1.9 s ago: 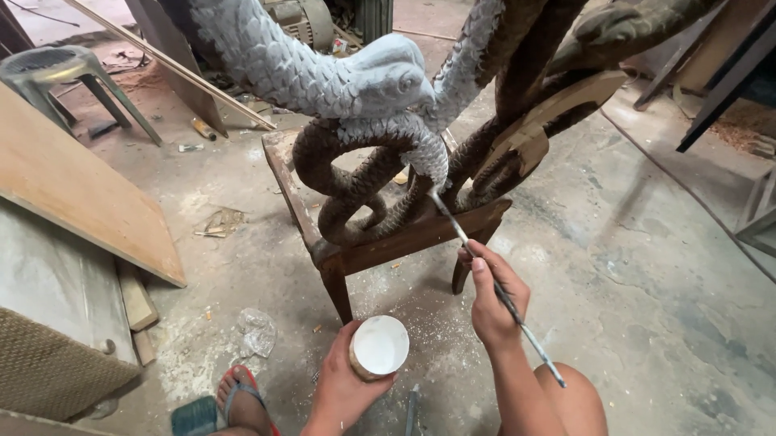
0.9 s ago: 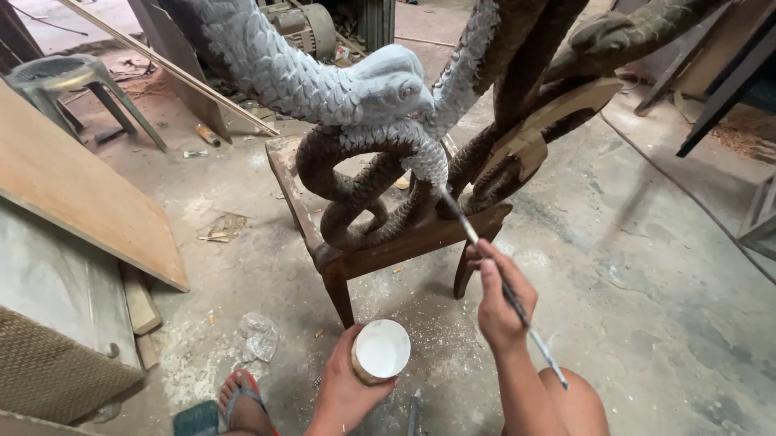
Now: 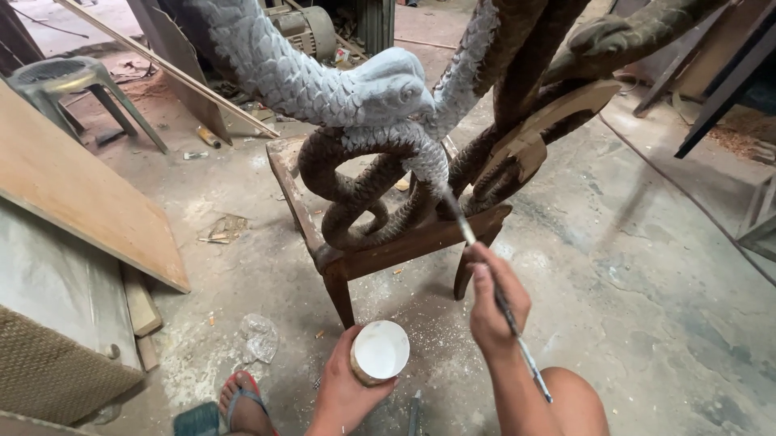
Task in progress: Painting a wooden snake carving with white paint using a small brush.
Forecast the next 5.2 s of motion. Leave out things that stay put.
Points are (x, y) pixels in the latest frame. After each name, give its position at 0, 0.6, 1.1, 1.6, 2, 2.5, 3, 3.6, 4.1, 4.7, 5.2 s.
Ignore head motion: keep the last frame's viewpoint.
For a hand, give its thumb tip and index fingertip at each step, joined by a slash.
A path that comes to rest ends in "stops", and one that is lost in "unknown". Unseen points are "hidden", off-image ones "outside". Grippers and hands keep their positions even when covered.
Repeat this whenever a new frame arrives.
long thin paintbrush: (497, 291) (491, 297) (500, 294) (504, 279) (492, 294) (487, 297) (489, 295) (505, 282) (498, 296) (442, 341) (503, 313)
right hand: (475, 270)/(474, 248) (468, 272)/(467, 250) (478, 267)/(474, 245) (483, 258)/(482, 237) (469, 266)/(466, 246) (464, 271)/(461, 249) (465, 270)/(461, 247) (481, 259)/(480, 235) (473, 268)/(467, 248) (407, 351)/(407, 352) (479, 313)/(469, 317)

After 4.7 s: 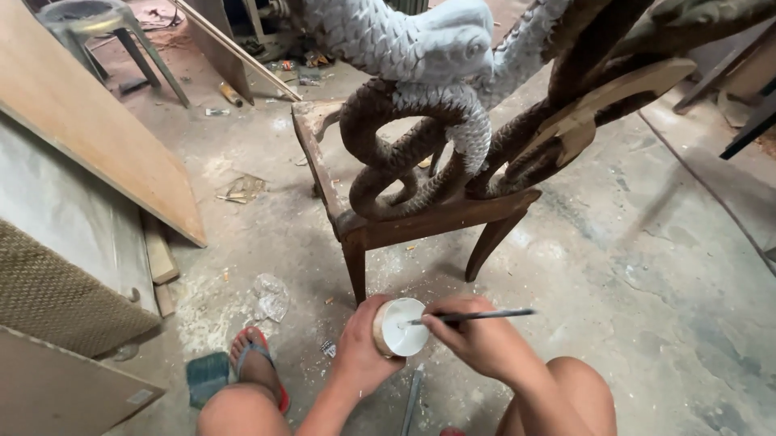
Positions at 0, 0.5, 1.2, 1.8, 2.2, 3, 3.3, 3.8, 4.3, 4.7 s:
long thin paintbrush: (467, 316) (531, 296) (521, 269) (517, 267) (518, 259) (519, 263) (519, 271) (526, 274) (534, 268) (535, 270)
paper cup of white paint: (400, 328) (395, 317) (388, 317) (389, 318) (388, 317) (374, 317) (373, 332) stops
left hand: (402, 356)/(388, 300) (405, 347)/(374, 295) (401, 346)/(368, 295) (400, 347)/(370, 295) (400, 348)/(368, 296) (395, 347)/(358, 298) (394, 358)/(360, 310) stops
right hand: (431, 322)/(429, 323) (505, 293)/(494, 296) (510, 254)/(504, 236) (511, 251)/(501, 236) (515, 247)/(504, 231) (517, 253)/(506, 236) (517, 261)/(506, 245) (520, 256)/(508, 240) (533, 257)/(522, 238) (530, 257)/(520, 240)

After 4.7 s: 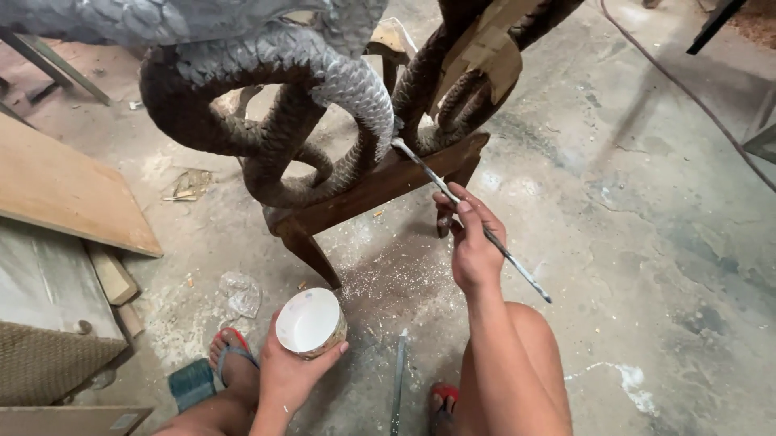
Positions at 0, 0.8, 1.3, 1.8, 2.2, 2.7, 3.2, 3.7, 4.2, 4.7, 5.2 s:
long thin paintbrush: (472, 219) (470, 219) (463, 232) (461, 240) (466, 228) (431, 245) (418, 244) (418, 248) (415, 243) (413, 249) (423, 255)
right hand: (464, 206)/(452, 189) (451, 203)/(441, 184) (443, 214)/(435, 191) (438, 218)/(437, 195) (446, 214)/(444, 188) (412, 225)/(407, 198) (402, 226)/(397, 198) (400, 226)/(393, 202) (396, 224)/(389, 197) (396, 228)/(391, 203) (401, 231)/(397, 205)

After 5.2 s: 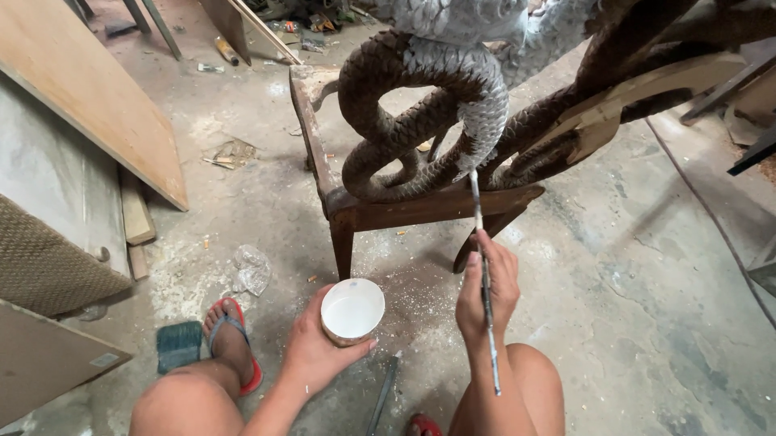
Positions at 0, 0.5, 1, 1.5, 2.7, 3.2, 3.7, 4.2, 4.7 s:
long thin paintbrush: (485, 281) (487, 277) (479, 279) (477, 269) (480, 281) (494, 278) (499, 273) (520, 312) (492, 297)
right hand: (471, 255)/(475, 231) (471, 253)/(474, 230) (461, 253)/(462, 230) (462, 251)/(467, 225) (465, 255)/(466, 234) (480, 251)/(481, 232) (483, 253)/(487, 232) (443, 309)/(436, 303) (430, 299)/(424, 299)

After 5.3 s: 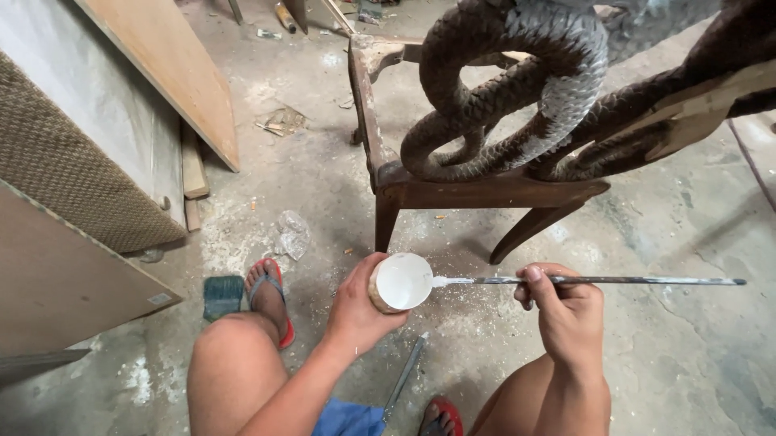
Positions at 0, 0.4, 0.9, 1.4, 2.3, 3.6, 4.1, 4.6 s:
long thin paintbrush: (588, 281) (556, 259) (521, 268) (519, 261) (532, 263) (539, 270) (515, 256) (503, 261)
right hand: (532, 272)/(522, 275) (551, 264)/(555, 246) (508, 241)/(518, 216) (507, 239)/(516, 213) (518, 240)/(527, 215) (523, 242)/(531, 217) (503, 231)/(509, 206) (492, 234)/(499, 209)

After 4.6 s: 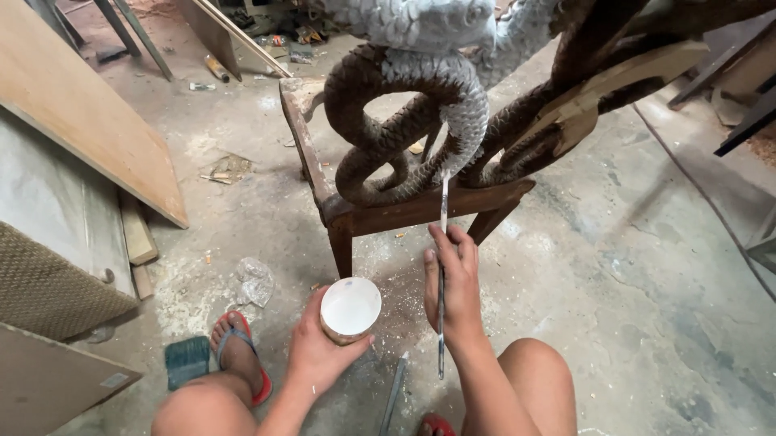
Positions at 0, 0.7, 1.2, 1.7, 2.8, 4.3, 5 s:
long thin paintbrush: (443, 274) (445, 270) (466, 272) (490, 270) (503, 262) (504, 257) (496, 252)
right hand: (429, 250)/(431, 227) (430, 249)/(431, 223) (449, 254)/(445, 232) (475, 252)/(469, 231) (495, 244)/(483, 226) stops

